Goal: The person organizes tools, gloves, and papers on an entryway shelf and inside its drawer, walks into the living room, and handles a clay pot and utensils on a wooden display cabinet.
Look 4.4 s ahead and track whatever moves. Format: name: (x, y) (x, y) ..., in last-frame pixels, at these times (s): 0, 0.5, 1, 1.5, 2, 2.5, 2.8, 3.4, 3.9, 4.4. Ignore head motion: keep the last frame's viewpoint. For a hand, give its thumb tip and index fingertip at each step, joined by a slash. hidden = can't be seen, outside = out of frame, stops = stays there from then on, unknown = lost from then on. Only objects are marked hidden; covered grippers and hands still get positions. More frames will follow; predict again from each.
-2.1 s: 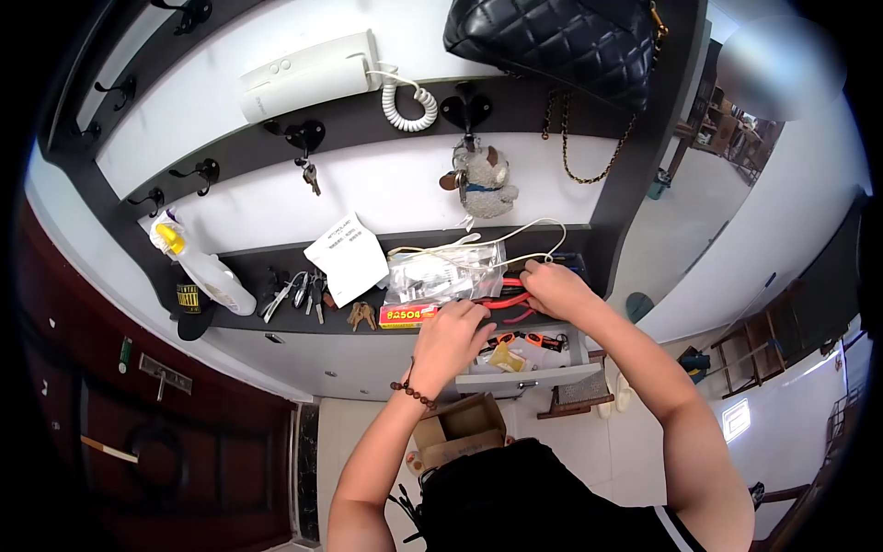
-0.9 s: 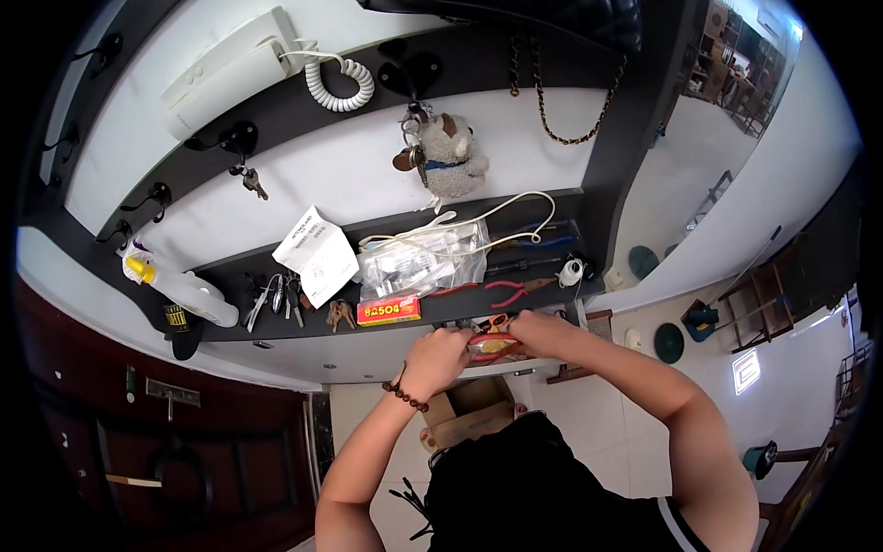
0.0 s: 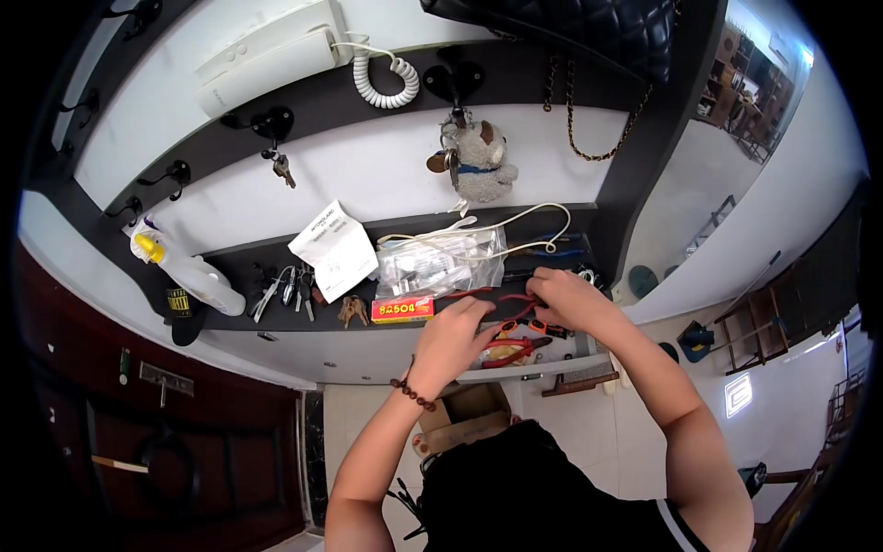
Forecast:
small red-handled pliers: (521, 305) (500, 342) (500, 343) (532, 349) stops
black-handled screwdriver: (517, 275) (517, 275) (517, 275) (511, 279) (497, 343) (500, 353) (510, 363) stops
blue and yellow handled pliers: (546, 250) (546, 250) (546, 250) (546, 250) (546, 250) (546, 250) (542, 250) (545, 242) (559, 239) (514, 259)
left hand: (498, 328)/(491, 306) (493, 358)/(486, 335) (491, 355)/(485, 341) (493, 308)/(489, 291) (483, 347)/(480, 334) (485, 352)/(485, 344) (494, 334)/(489, 326) (503, 331)/(496, 318) (498, 318)/(491, 300) (504, 303)/(508, 279)
right hand: (539, 307)/(538, 294) (520, 353)/(518, 339) (521, 348)/(513, 341) (530, 281)/(528, 271) (519, 347)/(517, 341) (521, 342)/(518, 332) (574, 257)/(569, 248) (571, 231)/(574, 226) (601, 221)/(599, 215) (566, 274)/(550, 265)

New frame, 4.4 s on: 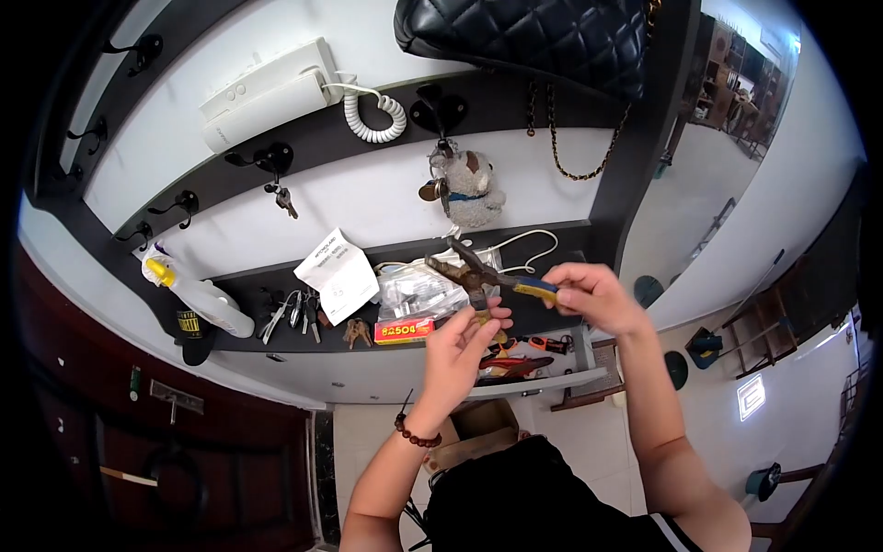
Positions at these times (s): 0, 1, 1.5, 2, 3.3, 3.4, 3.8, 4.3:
blue and yellow handled pliers: (502, 282) (540, 355) (537, 362) (536, 369) (522, 383) stops
clear plastic bag of parts: (428, 291) (428, 291) (428, 291) (428, 291) (429, 262) (435, 253) (425, 245) (444, 312)
left hand: (496, 323)/(500, 300) (517, 372)/(512, 342) (517, 374)/(514, 346) (514, 371)/(514, 355) (408, 288)/(383, 256) (412, 287)/(388, 250) (383, 259)/(378, 240) (405, 316)/(389, 273)
right hand: (555, 293)/(539, 286) (550, 364)/(542, 335) (554, 367)/(544, 345) (561, 370)/(554, 356) (484, 216)/(490, 218) (491, 201)/(494, 201) (477, 233)/(472, 215) (508, 274)/(483, 255)

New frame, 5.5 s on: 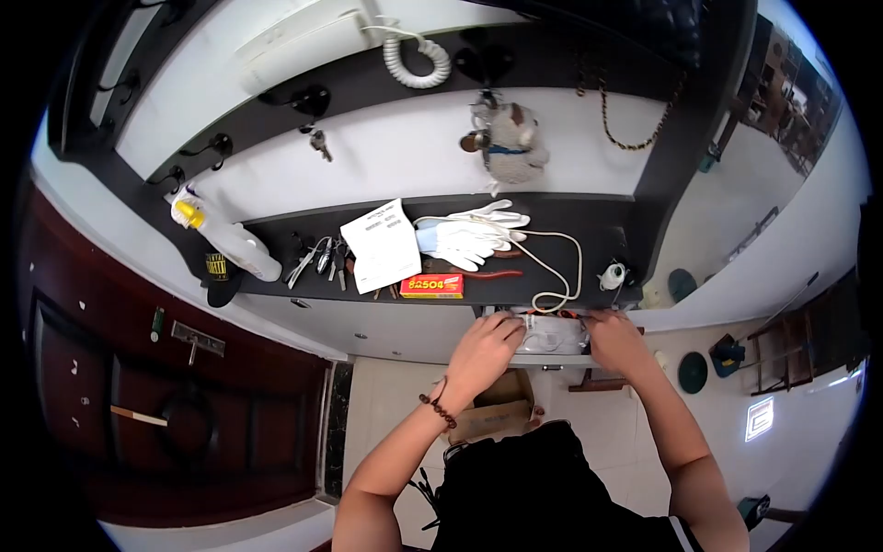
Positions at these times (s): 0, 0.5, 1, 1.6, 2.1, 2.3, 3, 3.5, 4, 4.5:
clear plastic bag of parts: (553, 334) (542, 330) (531, 330) (516, 333) stops
red and yellow glue box: (432, 286) (432, 286) (432, 286) (431, 287) (444, 293) (507, 322) (550, 322) (527, 324) stops
white and blue work gloves: (470, 235) (470, 235) (470, 235) (470, 235) (470, 235) (470, 235) (470, 235) (468, 233) (496, 225) (479, 229)
left hand: (516, 343)/(521, 329) (506, 333)/(511, 321) (496, 342)/(497, 333) (410, 299)/(398, 274) (414, 303)/(404, 280) (478, 336)/(472, 313) (494, 343)/(496, 330) (410, 330)/(407, 324) (395, 301)/(379, 274) (399, 300)/(380, 272)
right hand: (595, 336)/(589, 326) (561, 346)/(560, 325) (554, 339)/(555, 323) (441, 304)/(440, 280) (456, 309)/(451, 287) (529, 330)/(525, 308) (567, 327)/(567, 319) (459, 269)/(460, 255) (433, 244)/(434, 228) (438, 234)/(436, 221)

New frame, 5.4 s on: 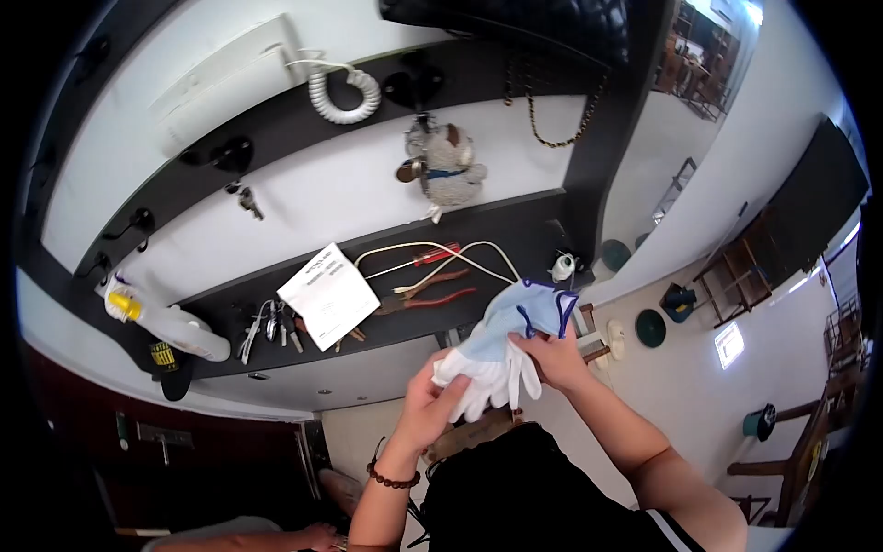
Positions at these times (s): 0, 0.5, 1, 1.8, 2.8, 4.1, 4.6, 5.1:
white and blue work gloves: (499, 345) (520, 336) (512, 330) (505, 332) stops
rusty pliers with red handles: (410, 298) (410, 298) (410, 298) (410, 298) (415, 305) (516, 350) stops
white cable: (453, 262) (453, 262) (453, 262) (453, 262) (453, 262) (453, 262) (466, 272) (491, 275)
left hand: (468, 378)/(465, 345) (497, 354)/(505, 324) (488, 336)/(485, 327) (491, 363)/(483, 357) (486, 365)/(479, 353) (484, 358)/(480, 343) (495, 342)/(481, 301) (496, 298)/(458, 290)
right hand: (506, 333)/(517, 289) (562, 335)/(557, 318) (535, 319)/(534, 316) (518, 348)/(524, 343) (446, 314)/(433, 287) (499, 316)/(499, 290) (500, 312)/(499, 308) (497, 298)/(502, 267)

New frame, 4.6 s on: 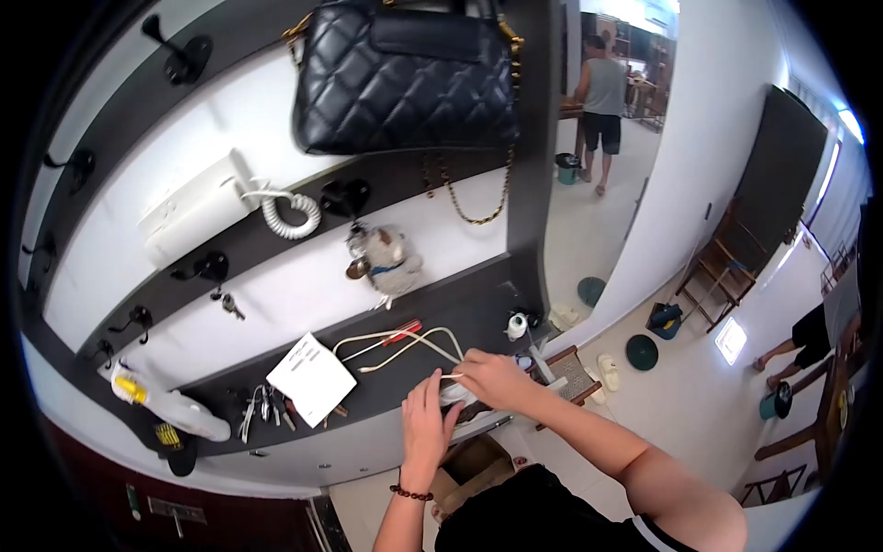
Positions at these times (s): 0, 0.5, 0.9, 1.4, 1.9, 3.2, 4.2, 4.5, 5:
white cable: (418, 348) (422, 351) (345, 365) (278, 379) (306, 406) (367, 418) (479, 391) (487, 385) (476, 390)
left hand: (461, 402)/(440, 369) (442, 367)/(407, 365) (291, 353)/(300, 374) (179, 391)/(196, 410) (227, 419)/(214, 423) (379, 423)/(406, 429) (473, 400)/(461, 393) (457, 406)/(469, 379) (456, 404)/(463, 382)
right hand: (460, 376)/(460, 372) (441, 367)/(443, 341) (367, 382)/(378, 365) (347, 368)/(355, 361) (392, 369)/(392, 386) (448, 447)/(421, 430) (499, 385)/(500, 380) (509, 374)/(511, 369) (516, 393)/(510, 370)

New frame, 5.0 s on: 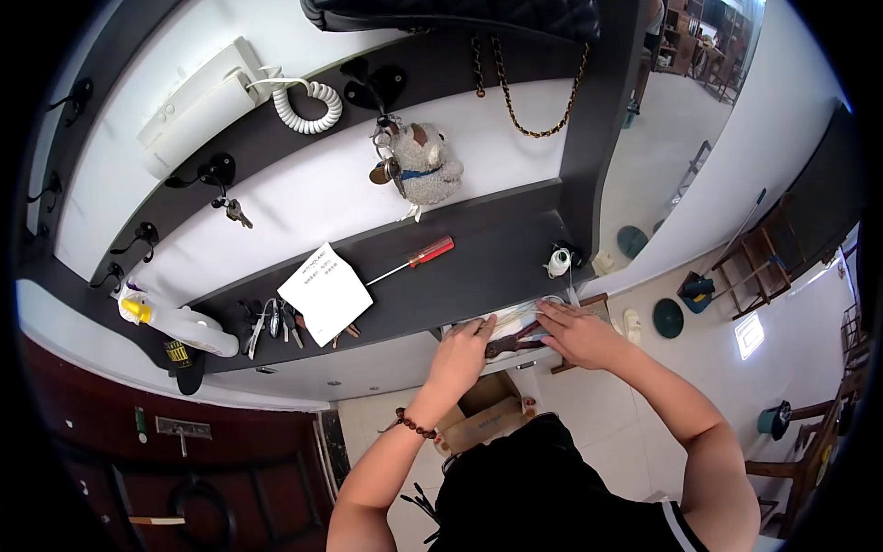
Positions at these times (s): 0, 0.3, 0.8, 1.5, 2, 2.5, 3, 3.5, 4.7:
red-handled screwdriver: (415, 261) (415, 261) (415, 261) (443, 273) (528, 328) (525, 327) hidden hidden hidden
white printed paper: (326, 294) (326, 294) (326, 294) (326, 294) (326, 294) (326, 294) (325, 289) (349, 284) (507, 322)
left hand: (478, 340)/(490, 315) (476, 347)/(489, 323) (466, 349)/(472, 325) (494, 377)/(483, 347) (476, 376)/(460, 348) (475, 370)/(458, 349) (350, 317)/(321, 301) (321, 303)/(322, 296) (511, 362)/(505, 332)
right hand: (545, 339)/(543, 312) (538, 342)/(542, 307) (528, 345)/(530, 321) (464, 274)/(452, 269) (549, 319)/(534, 308) (534, 321)/(530, 312) (495, 334)/(493, 328) (452, 341)/(445, 297) (527, 345)/(525, 324)

